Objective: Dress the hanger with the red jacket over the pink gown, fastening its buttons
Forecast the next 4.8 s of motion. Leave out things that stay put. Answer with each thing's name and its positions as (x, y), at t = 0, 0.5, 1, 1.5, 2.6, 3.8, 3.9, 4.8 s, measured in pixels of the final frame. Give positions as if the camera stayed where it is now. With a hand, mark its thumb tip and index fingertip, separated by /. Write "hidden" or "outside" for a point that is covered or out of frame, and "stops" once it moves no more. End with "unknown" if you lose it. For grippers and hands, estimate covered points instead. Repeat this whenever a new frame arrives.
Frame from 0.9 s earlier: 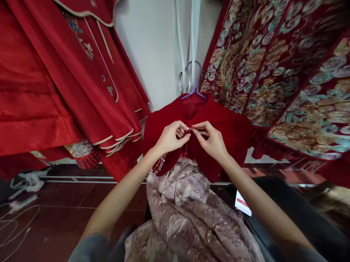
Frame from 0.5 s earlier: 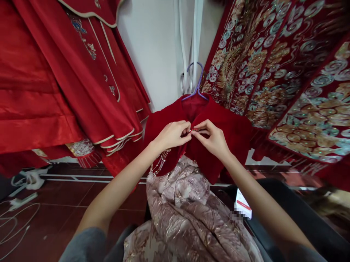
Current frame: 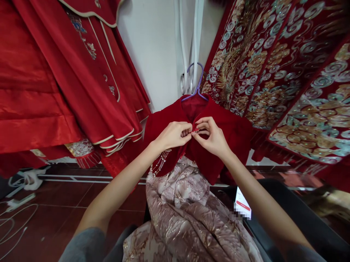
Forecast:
left hand: (190, 135)/(190, 138) (187, 133)/(193, 136) (182, 139)/(192, 137) (167, 149)/(167, 145) (170, 146)/(170, 144) (167, 161)/(159, 154) (166, 160)/(161, 154) (171, 165)/(169, 161)
right hand: (193, 135)/(198, 125) (184, 149)/(198, 129) (204, 157)/(209, 148) (182, 161)/(179, 149) (174, 144)/(172, 137) (192, 170)/(194, 160) (191, 169)/(191, 160) (188, 167)/(188, 165)

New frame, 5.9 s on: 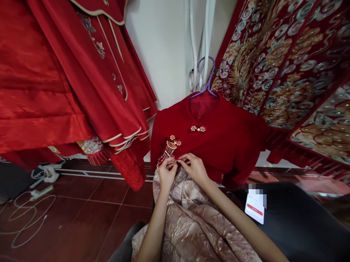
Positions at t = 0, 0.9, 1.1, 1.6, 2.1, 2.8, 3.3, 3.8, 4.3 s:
red jacket with ornate buttons: (202, 137) (203, 137) (203, 137) (202, 136) (202, 136) (204, 137) (205, 136) (205, 136) (210, 135)
left hand: (176, 164)/(174, 159) (169, 162)/(169, 156) (167, 162)/(169, 160) (176, 163)/(176, 161) (176, 161)/(174, 161) (175, 146)/(177, 146) (178, 144)/(179, 143) (181, 144)/(181, 140) (202, 133)/(204, 129)
right hand: (180, 160)/(178, 160) (184, 162)/(182, 159) (186, 164)/(184, 162) (183, 166)/(181, 159) (183, 167)/(180, 161) (192, 172)/(197, 172) (190, 176)/(195, 175) (190, 175)/(195, 174) (199, 171)/(214, 182)

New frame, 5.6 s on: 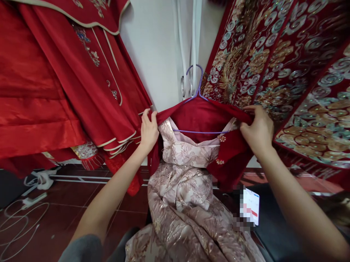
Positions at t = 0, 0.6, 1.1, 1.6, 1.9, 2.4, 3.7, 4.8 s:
red jacket with ornate buttons: (200, 122) (233, 160) (155, 171) stops
pink brocade gown: (187, 195) (187, 195) (187, 195) (189, 193) (188, 193) (188, 206) (187, 203) (184, 197)
left hand: (153, 125)/(158, 112) (152, 146)/(160, 138) (158, 141)/(150, 123) (160, 120)/(161, 119) (148, 130)/(148, 133) (178, 141)/(180, 139) (171, 127)/(173, 131) (142, 130)/(144, 131)

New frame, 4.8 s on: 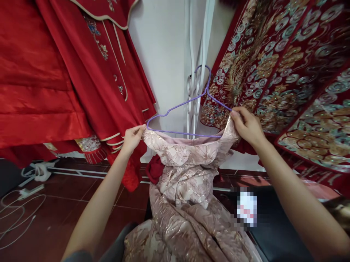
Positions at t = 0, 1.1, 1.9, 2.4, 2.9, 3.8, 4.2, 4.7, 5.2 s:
red jacket with ornate buttons: (155, 169) (155, 169) (158, 165) (157, 166) (155, 161) (202, 138) (204, 137) (209, 124) (207, 122)
left hand: (146, 126)/(148, 127) (150, 115)/(153, 117) (163, 152)/(162, 147) (159, 157)/(155, 156) (158, 150)/(158, 149) (161, 129)/(159, 128) (162, 126)/(161, 126) (156, 102)/(154, 102) (161, 126)/(159, 120)
right hand: (233, 114)/(229, 113) (232, 115)/(229, 112) (219, 145)/(218, 141) unknown

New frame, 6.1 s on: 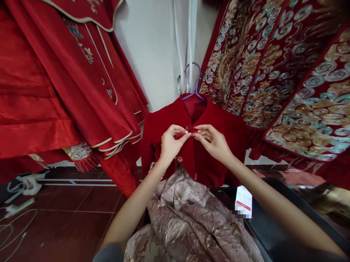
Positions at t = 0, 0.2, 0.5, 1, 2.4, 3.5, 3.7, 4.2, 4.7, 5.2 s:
left hand: (191, 133)/(185, 131) (191, 134)/(187, 133) (189, 135)/(189, 133) (192, 136)/(192, 135) (184, 135)/(195, 134) (170, 149)/(167, 148) (169, 148)/(164, 144) (171, 148)/(168, 143) stops
right hand: (197, 135)/(196, 131) (197, 136)/(194, 133) (197, 134)/(192, 131) (197, 134)/(194, 130) (203, 154)/(209, 141) (175, 157)/(177, 154) (175, 152)/(178, 151) (175, 146)/(177, 145) (174, 144)/(176, 143) (174, 144)/(177, 143)

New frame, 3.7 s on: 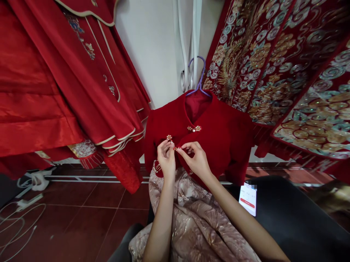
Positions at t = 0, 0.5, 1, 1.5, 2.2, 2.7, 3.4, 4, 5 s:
left hand: (173, 145)/(168, 142) (175, 145)/(171, 141) (174, 144)/(173, 140) (174, 145)/(173, 142) (172, 165)/(176, 166) (172, 162)/(168, 160) (173, 163)/(171, 159) (174, 162)/(173, 160) (174, 163)/(174, 161)
right hand: (179, 150)/(182, 149) (179, 144)/(180, 142) (178, 142)/(180, 141) (178, 141)/(180, 141) (192, 163)/(191, 160) (185, 170)/(186, 167) (179, 160)/(179, 160) (177, 159)/(178, 159) (181, 162)/(180, 159)

